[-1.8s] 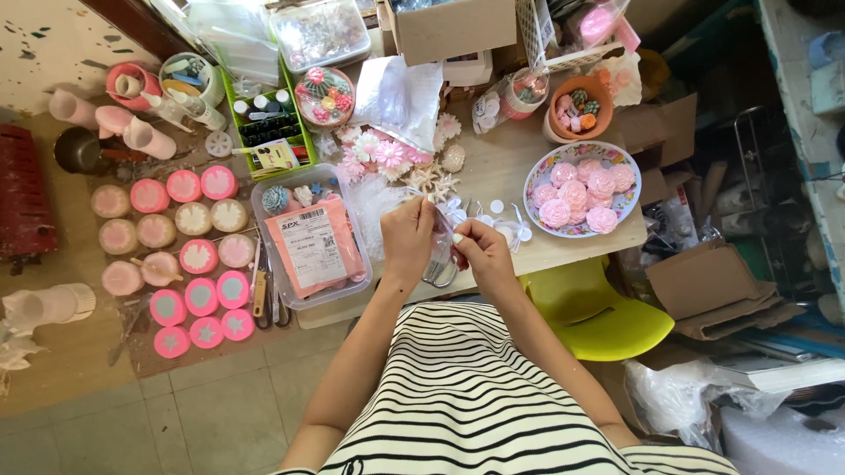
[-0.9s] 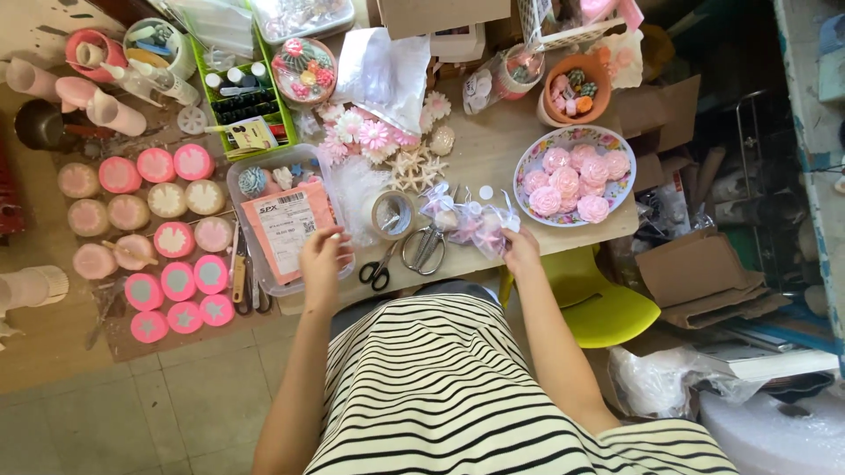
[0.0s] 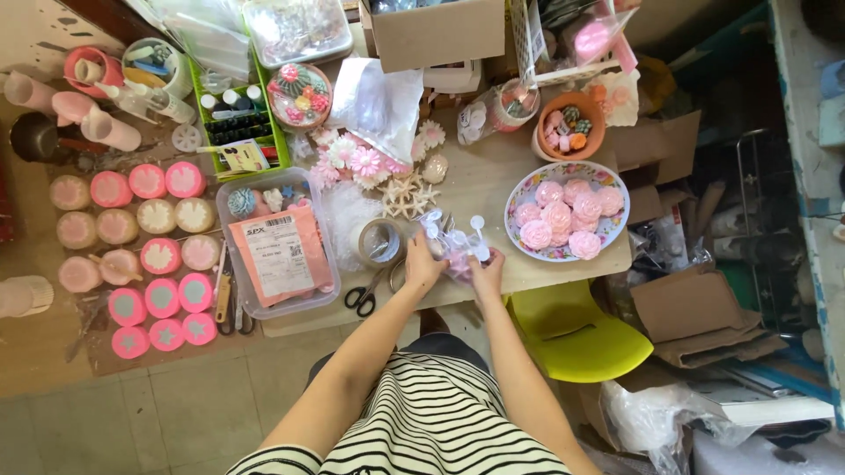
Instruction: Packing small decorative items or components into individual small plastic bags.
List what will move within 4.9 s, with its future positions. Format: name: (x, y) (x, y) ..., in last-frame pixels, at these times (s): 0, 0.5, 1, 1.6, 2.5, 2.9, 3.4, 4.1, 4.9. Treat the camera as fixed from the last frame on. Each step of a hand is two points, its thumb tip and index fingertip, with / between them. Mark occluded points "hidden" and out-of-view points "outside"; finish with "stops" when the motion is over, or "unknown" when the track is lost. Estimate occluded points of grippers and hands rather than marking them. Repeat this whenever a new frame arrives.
bunch of filled lilac gift pouches: (456, 247) (480, 241) (492, 230) (487, 226) (462, 125) (419, 252) stops
left hand: (447, 262)/(422, 231) (457, 266)/(447, 233) (477, 256)/(463, 218) (473, 235)/(466, 210) (314, 273)/(317, 265) (306, 279)/(306, 267) (411, 279)/(420, 269) (546, 468)/(541, 473) outside
right hand: (469, 255)/(486, 247) (455, 255)/(465, 236) (475, 239)/(470, 228) (493, 215)/(478, 213) (480, 141)/(499, 138) (532, 149)/(542, 139) (569, 429)/(576, 429) outside outside

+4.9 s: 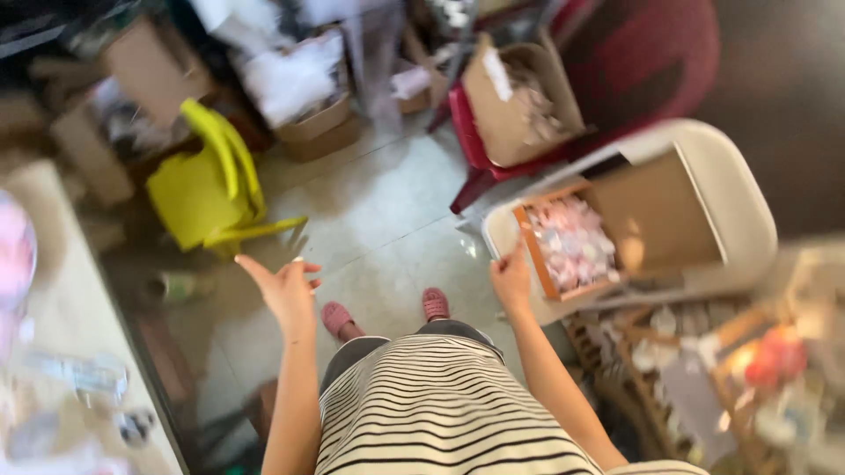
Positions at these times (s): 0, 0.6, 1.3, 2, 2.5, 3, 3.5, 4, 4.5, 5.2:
left hand: (297, 261)/(239, 261) (197, 458)/outside outside outside outside outside outside outside outside outside
right hand: (497, 262)/(533, 228) (335, 277)/(349, 210) (179, 319)/(168, 313) (125, 322)/(61, 301) (96, 314)/(32, 284) (116, 390)/(40, 409) (143, 402)/(70, 421) (181, 350)/(146, 336) (177, 356)/(142, 343) (150, 410)/(144, 399)

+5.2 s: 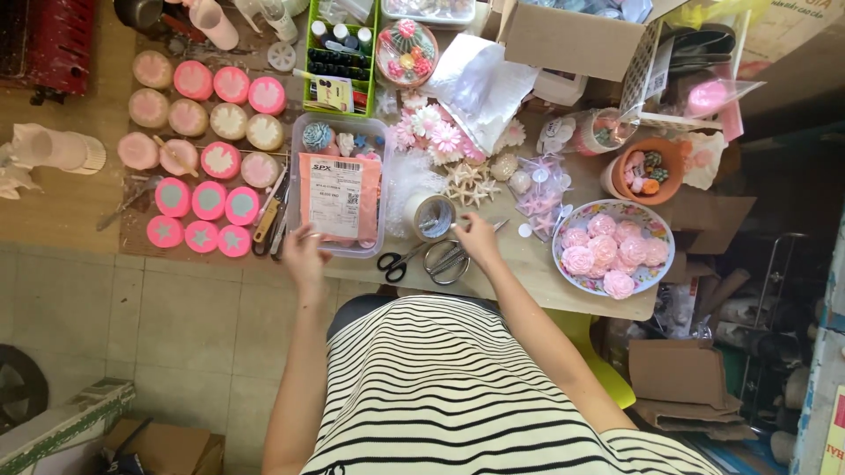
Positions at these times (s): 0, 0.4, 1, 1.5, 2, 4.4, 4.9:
white plastic mailer bag: (478, 92) (478, 92) (478, 92) (457, 45) (489, 77) (666, 300) (658, 318)
left hand: (315, 236)/(309, 225) (413, 221)/(398, 186) (396, 223)/(395, 193) (344, 196)/(345, 183) (394, 163)/(391, 150) unknown
right hand: (453, 226)/(462, 216) (427, 223)/(431, 220) (488, 189)/(483, 183) (458, 93)/(460, 80) (510, 129)/(509, 122) (602, 305)/(628, 288) (614, 313)/(625, 306)

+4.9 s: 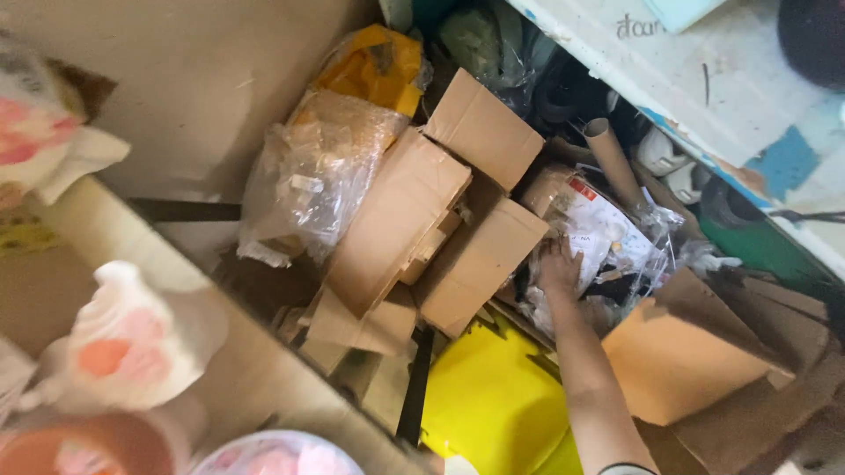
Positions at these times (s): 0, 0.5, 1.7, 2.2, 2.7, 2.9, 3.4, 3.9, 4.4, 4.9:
white plastic mailer bag: (570, 270) outside stops
right hand: (547, 268)/(548, 245) (588, 368)/(587, 355) outside outside outside outside outside outside outside unknown

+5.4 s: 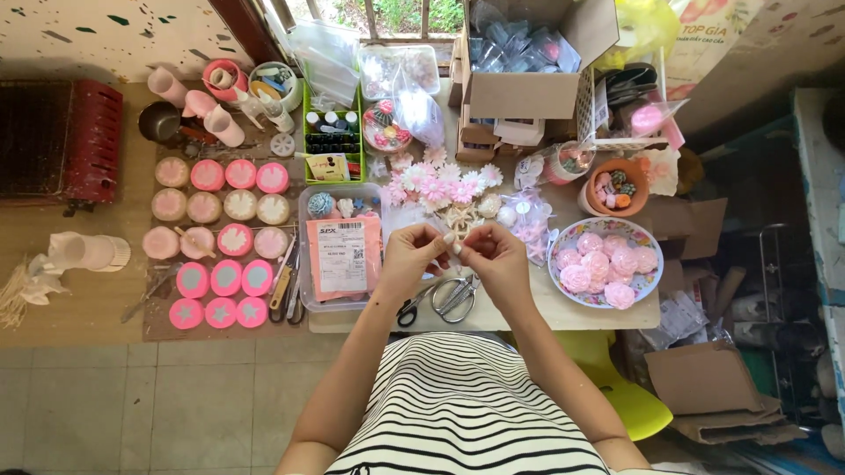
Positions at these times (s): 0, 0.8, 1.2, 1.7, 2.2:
single sheer white pouch: (450, 248) (427, 259) (422, 248) (428, 233) (454, 253)
cream seashell ornament: (488, 205) (488, 205) (484, 198) (476, 195) (449, 244)
left hand: (446, 237)/(443, 248) (428, 278)/(419, 248) (432, 260)/(411, 239) (440, 248)/(416, 221) (460, 269)/(440, 235)
right hand: (459, 247)/(467, 243) (462, 247)/(458, 241) (486, 212)/(493, 203) (489, 213)/(494, 208) (464, 246)/(467, 239)

